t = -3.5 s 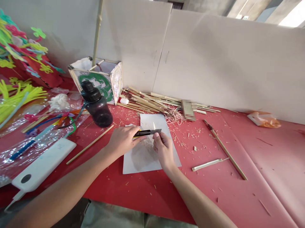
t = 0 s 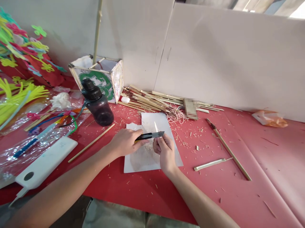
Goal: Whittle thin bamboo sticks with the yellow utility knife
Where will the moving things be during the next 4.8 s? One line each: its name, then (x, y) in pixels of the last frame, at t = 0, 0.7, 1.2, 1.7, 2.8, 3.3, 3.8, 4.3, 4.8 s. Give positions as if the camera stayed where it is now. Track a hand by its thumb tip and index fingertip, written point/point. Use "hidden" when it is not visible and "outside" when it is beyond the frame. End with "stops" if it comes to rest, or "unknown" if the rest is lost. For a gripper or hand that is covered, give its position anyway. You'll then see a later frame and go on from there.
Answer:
black and yellow utility knife: (148, 136) (141, 124) (148, 135) (137, 118) (132, 118) (147, 136) (131, 117) (145, 134) (145, 129)
left hand: (148, 140)/(140, 137) (142, 127)/(134, 130) (149, 140)/(141, 139) (141, 125)/(132, 128) (135, 123)/(128, 126) (147, 141)/(140, 142) (137, 124)/(130, 126) (147, 139)/(141, 141) (143, 131)/(137, 129)
right hand: (157, 134)/(159, 143) (158, 132)/(157, 143) (160, 133)/(159, 143) (157, 134)/(157, 145) (155, 136)/(153, 147) (157, 135)/(155, 143) (156, 135)/(154, 145) (156, 136)/(152, 141) (157, 135)/(153, 141)

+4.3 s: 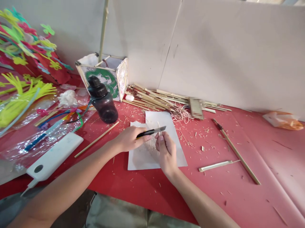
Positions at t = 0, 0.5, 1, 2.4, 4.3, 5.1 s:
left hand: (152, 138)/(146, 140) (148, 130)/(142, 128) (153, 142)/(144, 144) (149, 132)/(142, 132) (149, 137)/(142, 136) (148, 140)/(141, 135)

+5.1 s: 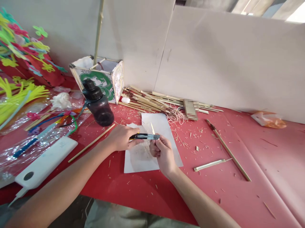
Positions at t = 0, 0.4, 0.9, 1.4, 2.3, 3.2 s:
black and yellow utility knife: (143, 137) (141, 129) (145, 136) (140, 126) (143, 130) (146, 132)
short thin bamboo stick: (154, 132) (154, 133) (155, 130) (153, 132) (156, 131) (158, 127)
left hand: (143, 142)/(137, 136) (141, 133)/(134, 132) (145, 141)/(138, 139) (142, 131)/(135, 131) (143, 133)/(138, 132) (148, 136)/(141, 135)
right hand: (155, 136)/(155, 144) (154, 135)/(155, 143) (157, 136)/(157, 132) (156, 136)/(154, 134) (159, 135)/(158, 133) (161, 134)/(163, 134)

